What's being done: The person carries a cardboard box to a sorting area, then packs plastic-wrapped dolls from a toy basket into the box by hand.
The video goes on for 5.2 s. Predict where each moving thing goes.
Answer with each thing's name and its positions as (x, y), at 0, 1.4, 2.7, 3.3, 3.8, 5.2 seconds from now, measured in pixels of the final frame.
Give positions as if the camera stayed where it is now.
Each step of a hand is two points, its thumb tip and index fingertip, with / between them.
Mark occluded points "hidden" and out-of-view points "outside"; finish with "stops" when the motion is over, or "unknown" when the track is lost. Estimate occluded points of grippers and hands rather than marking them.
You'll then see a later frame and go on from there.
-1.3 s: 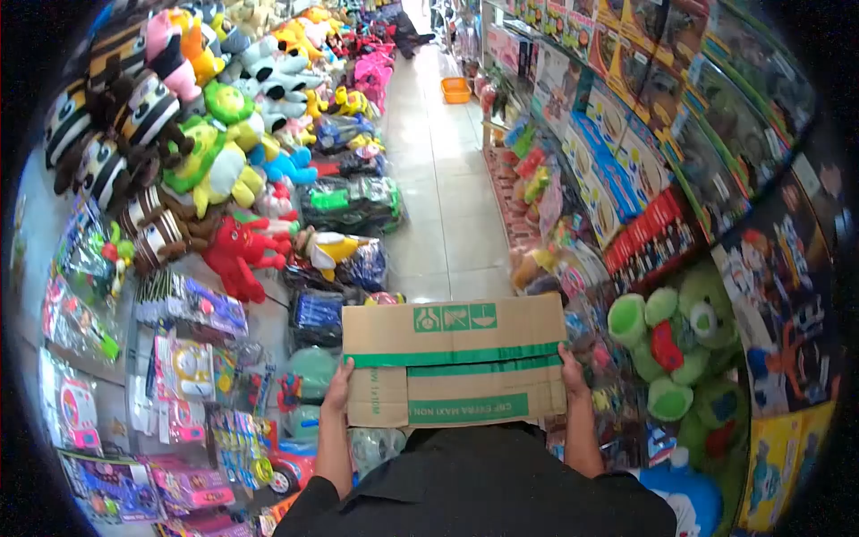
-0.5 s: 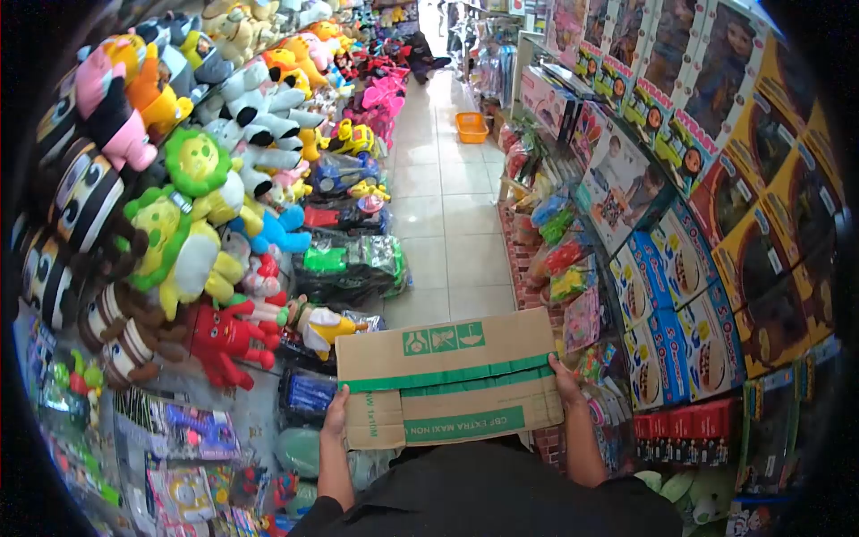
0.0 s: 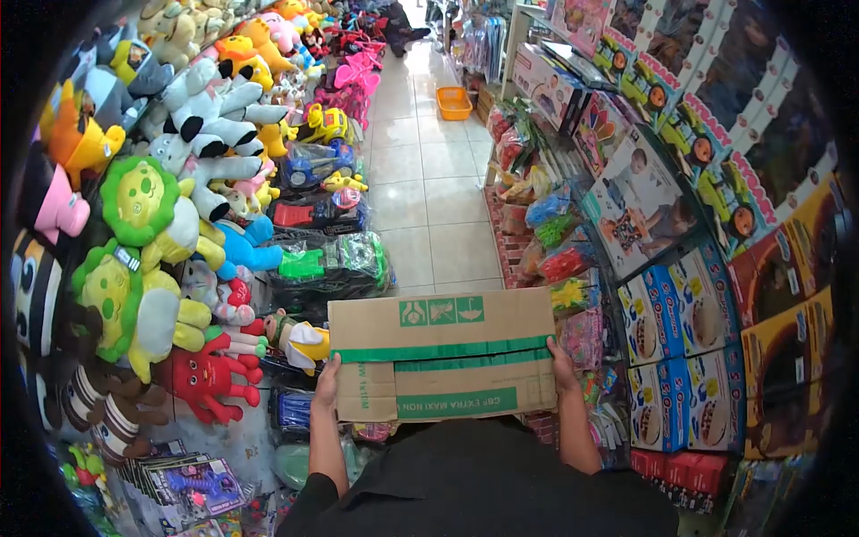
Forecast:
cardboard box with green tape: (442, 354) (444, 205) (436, 215) (434, 213) (434, 213) hidden
left hand: (336, 359)/(348, 352) (380, 195)/(380, 196) (395, 211)/(388, 214) (422, 221)/(421, 227) (367, 241)/(366, 247) (477, 486)/(481, 478)
right hand: (553, 337)/(538, 336) (513, 195)/(508, 204) (484, 206)/(490, 216) (436, 202)/(438, 210) (451, 255)/(456, 261) (431, 455)/(433, 453)

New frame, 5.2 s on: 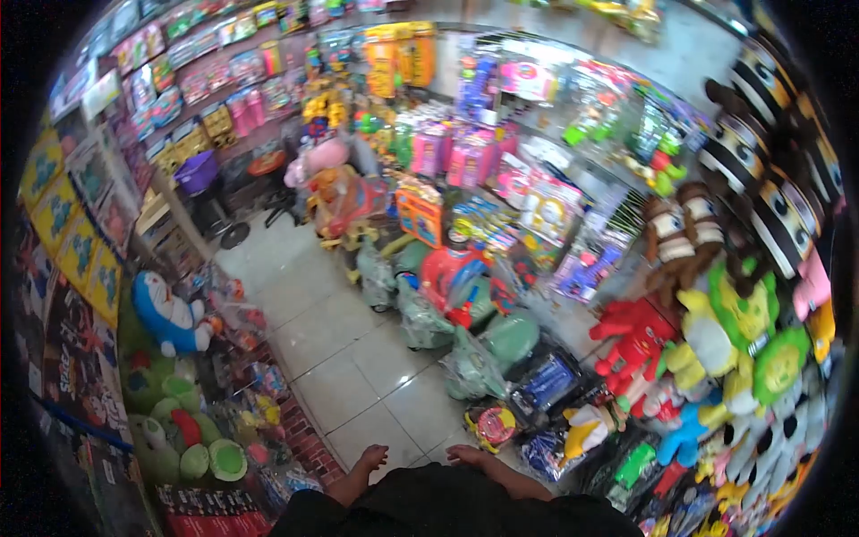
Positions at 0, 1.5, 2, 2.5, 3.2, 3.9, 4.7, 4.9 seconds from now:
left hand: (391, 446)/(389, 451) (306, 351)/(308, 356) (285, 290)/(287, 295) (262, 276)/(264, 280) (247, 249)/(250, 254) (237, 221)/(238, 228) (209, 201)/(211, 205) (205, 217)/(206, 222)
right hand: (448, 450)/(445, 449) (382, 318)/(383, 322) (307, 248)/(309, 253) (309, 227)/(313, 233) (298, 215)/(301, 219) (242, 204)/(243, 208) (237, 195)/(240, 198) (224, 198)/(228, 201)

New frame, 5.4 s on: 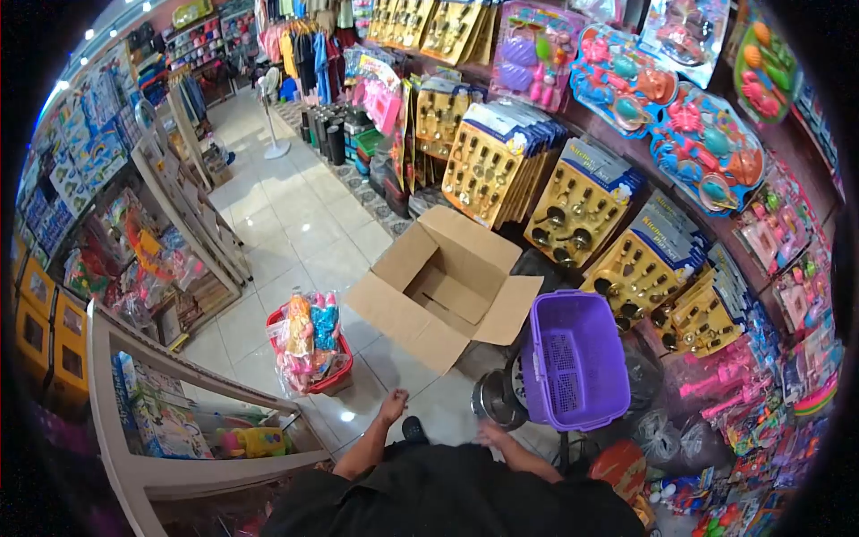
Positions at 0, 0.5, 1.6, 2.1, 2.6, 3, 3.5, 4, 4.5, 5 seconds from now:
open plain cardboard box: (444, 286) (446, 285) (428, 264) (403, 280) (386, 314) (397, 395) (438, 461) (466, 513) outside (606, 520)
left hand: (408, 394)/(407, 395) (395, 314)/(389, 307) (372, 288)/(330, 276) (350, 316)/(293, 302) (309, 374)/(292, 368) (285, 496)/(315, 464) (311, 534)/(332, 522) outside outside outside/(543, 536)
right hand: (476, 421)/(476, 423) (475, 337)/(477, 344) (456, 332)/(456, 331) (434, 353)/(438, 348) (450, 385)/(449, 376) (488, 454)/(484, 443) (530, 522)/(528, 508) outside outside outside

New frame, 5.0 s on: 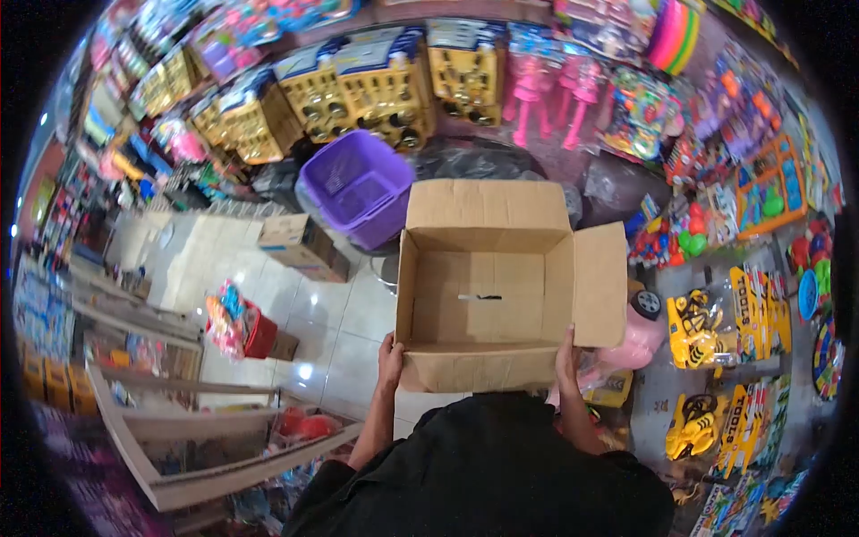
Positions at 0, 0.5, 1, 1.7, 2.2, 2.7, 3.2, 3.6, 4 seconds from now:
open plain cardboard box: (486, 287) (527, 250) (534, 236) (540, 217) stops
left hand: (401, 345)/(402, 330) (449, 272)/(451, 268) (463, 241)/(463, 244) (428, 236)/(429, 241) (432, 381)/(434, 380) (413, 358)/(412, 363) (357, 361)/(361, 366) (338, 341)/(344, 347) (316, 204)/(319, 210)
right hand: (573, 325)/(576, 322) (596, 289)/(588, 302) (590, 269)/(582, 284) (603, 299)/(591, 302) (520, 356)/(519, 367) (470, 359)/(467, 361) (408, 330)/(418, 335) (414, 241)/(417, 252) (404, 177)/(407, 182)

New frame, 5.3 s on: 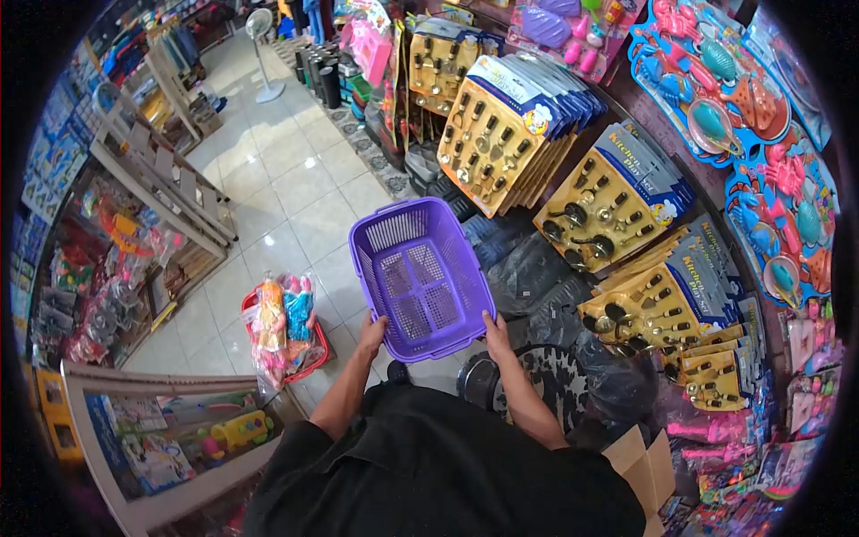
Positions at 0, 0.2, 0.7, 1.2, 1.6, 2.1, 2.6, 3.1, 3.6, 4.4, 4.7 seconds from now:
red basket of wrapped dolls: (287, 334) (287, 334) (287, 334) (287, 334) (287, 334) (287, 334) (287, 334) (287, 334) (291, 332) (289, 364) (300, 362)
wrapped doll in gold dress: (270, 326) (270, 326) (270, 326) (270, 326) (270, 326) (270, 326) (270, 326) (270, 326) (274, 320) (264, 353) (278, 357)
left hand: (385, 320)/(387, 311) (387, 315)/(389, 309) (361, 315)/(365, 316) (353, 407)/(353, 406) (342, 443)/(343, 440) (317, 449)/(316, 445) (267, 407)/(270, 411) (242, 370)/(247, 374) (250, 337)/(255, 342) (242, 368)/(247, 373) (257, 364)/(261, 368)
right hand: (484, 312)/(483, 307) (477, 320)/(479, 316) (488, 350)/(482, 352) (439, 367)/(439, 369) (430, 413)/(432, 412) (417, 424)/(419, 425) (316, 345)/(320, 345) (310, 329)/(315, 332) (308, 308)/(307, 314) (306, 339)/(308, 348) (314, 348)/(316, 356)

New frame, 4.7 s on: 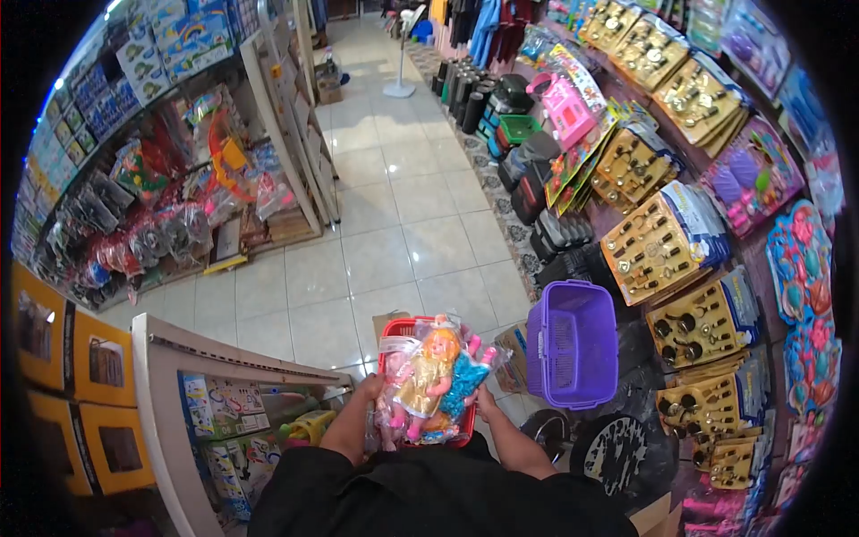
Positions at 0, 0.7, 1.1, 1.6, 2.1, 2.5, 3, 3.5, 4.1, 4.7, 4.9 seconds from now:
red basket of wrapped dolls: (427, 383) (445, 446) (443, 486) (468, 531) (567, 526) (632, 507) (650, 471) (658, 467) (666, 475) stops
wrapped doll in gold dress: (428, 377) (453, 453) (444, 494) outside (578, 530) (651, 501) (669, 463) (675, 465) (691, 465) stops
left hand: (386, 374)/(381, 377) (403, 452)/(393, 451) (397, 491)/(387, 486) (426, 533)/(414, 526) (538, 526)/(533, 519) (614, 503)/(611, 499) (641, 474)/(637, 470) (641, 476)/(628, 482) (664, 463)/(661, 466) (660, 463)/(659, 450) (669, 460)/(664, 451)
right hand: (479, 379)/(466, 385) (500, 445)/(488, 450) (495, 483)/(484, 487) (518, 532)/(507, 533) (607, 528)/(595, 533) (667, 500)/(656, 507) (687, 459)/(676, 466) (687, 474)/(687, 468) (670, 487)/(686, 481) (681, 494)/(683, 489) (677, 488)/(687, 484)

